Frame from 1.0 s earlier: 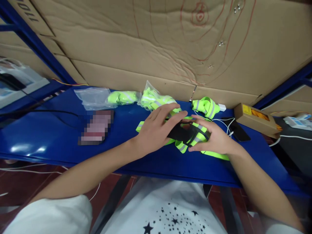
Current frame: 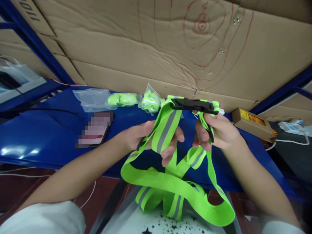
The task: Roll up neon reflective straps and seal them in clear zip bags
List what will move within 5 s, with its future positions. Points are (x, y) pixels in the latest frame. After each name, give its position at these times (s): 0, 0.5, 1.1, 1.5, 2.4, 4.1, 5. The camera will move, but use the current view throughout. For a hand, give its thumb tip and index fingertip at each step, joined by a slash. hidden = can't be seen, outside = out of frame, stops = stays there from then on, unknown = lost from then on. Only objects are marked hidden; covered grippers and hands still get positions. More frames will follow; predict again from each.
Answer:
neon reflective strap with black buckle: (178, 153) (178, 158) (175, 159) (172, 154) (170, 149) (167, 135) (167, 134)
right hand: (204, 115)/(191, 121) (189, 123)/(180, 122) (181, 121)/(178, 115) (184, 113)/(172, 108) (170, 115)/(173, 110) (175, 128)/(158, 115) (178, 124)/(164, 118)

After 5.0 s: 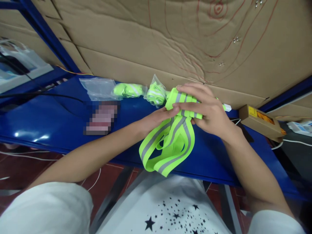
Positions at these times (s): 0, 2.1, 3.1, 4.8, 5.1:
neon reflective strap with black buckle: (175, 125) (176, 117) (184, 105) (183, 110) (181, 113)
left hand: (183, 105)/(190, 115) (177, 114)/(178, 110) (182, 116)/(188, 110) unknown
right hand: (186, 115)/(172, 108) (191, 119)/(168, 106) (181, 107)/(183, 87) (182, 114)/(179, 101) (181, 115)/(179, 102)

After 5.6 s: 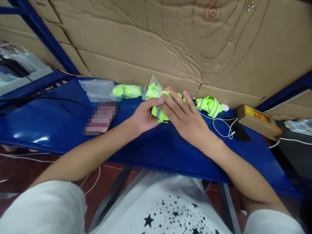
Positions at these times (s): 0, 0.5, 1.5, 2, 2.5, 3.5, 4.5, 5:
neon reflective strap with black buckle: (165, 109) (172, 114) (193, 129) (190, 130) (190, 130) (202, 120) (196, 128) (196, 126)
clear zip bag: (98, 90) (98, 90) (103, 90) (100, 91) (101, 91) (166, 125) (164, 128) (162, 125)
left hand: (164, 98)/(169, 90) (176, 126)/(182, 100) (111, 83)/(105, 79) (112, 89)/(93, 83) (110, 86)/(99, 85) (183, 139)/(183, 118) (184, 142)/(187, 112) (185, 141)/(186, 111)
right hand: (172, 119)/(155, 103) (187, 116)/(176, 99) (190, 130)/(192, 119) (188, 131)/(189, 120) (187, 132)/(189, 121) (202, 117)/(203, 112) (194, 125)/(193, 119) (196, 120)/(195, 116)

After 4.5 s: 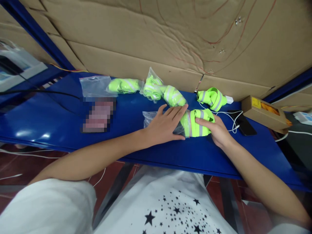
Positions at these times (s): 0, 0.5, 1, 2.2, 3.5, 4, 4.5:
neon reflective strap with black buckle: (197, 123) (198, 121) (200, 118) (194, 130) (186, 138) (188, 136) (187, 143)
clear zip bag: (163, 124) (162, 121) (166, 119) (164, 125) (167, 122) (169, 123) (170, 125)
left hand: (185, 137)/(188, 106) (186, 136)/(187, 105) (191, 135)/(186, 104) (188, 137)/(193, 112) (180, 131)/(190, 120) (180, 136)/(188, 126) (188, 138)/(185, 135)
right hand: (195, 120)/(194, 113) (198, 115)/(197, 110) (202, 114)/(200, 107) (189, 138)/(191, 122) (192, 138)/(185, 130) (183, 146)/(185, 128) (181, 148)/(183, 136)

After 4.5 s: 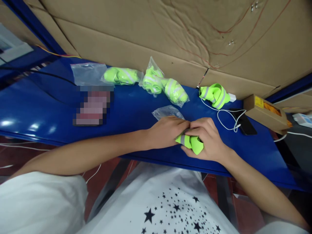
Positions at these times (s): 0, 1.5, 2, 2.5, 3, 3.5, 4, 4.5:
neon reflective strap with black buckle: (189, 141) (186, 121) (180, 124) (175, 120) (185, 126) (184, 130) (180, 129) (180, 132)
clear zip bag: (171, 122) (174, 116) (173, 118) (174, 123) (189, 126) (187, 127) stops
left hand: (189, 135)/(187, 132) (187, 127)/(194, 118) (192, 136)/(195, 123) (196, 157)/(201, 144) (195, 128)/(198, 121) (198, 126)/(204, 122) (197, 119)/(196, 119) (199, 115)/(198, 119)
right hand: (182, 146)/(185, 134) (190, 137)/(179, 131) (193, 132)/(188, 128) (192, 133)/(187, 125) (203, 131)/(200, 116) (206, 132)/(210, 131) (207, 128)/(209, 127) (209, 127)/(211, 129)

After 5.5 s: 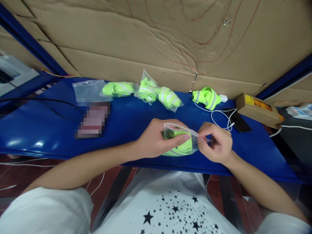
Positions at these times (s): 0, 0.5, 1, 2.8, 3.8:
neon reflective strap with black buckle: (178, 143) (175, 141) (177, 144) (171, 159) (170, 156)
clear zip bag: (179, 140) (177, 136) (178, 140) (171, 157) (171, 154)
left hand: (190, 138)/(190, 135) (187, 131)/(185, 130) (190, 136)/(189, 133) (186, 125)/(181, 148) (187, 133)/(182, 133)
right hand: (196, 138)/(200, 142) (198, 133)/(201, 136) (195, 136)/(197, 138) (188, 140)/(188, 141) (186, 135)/(185, 134)

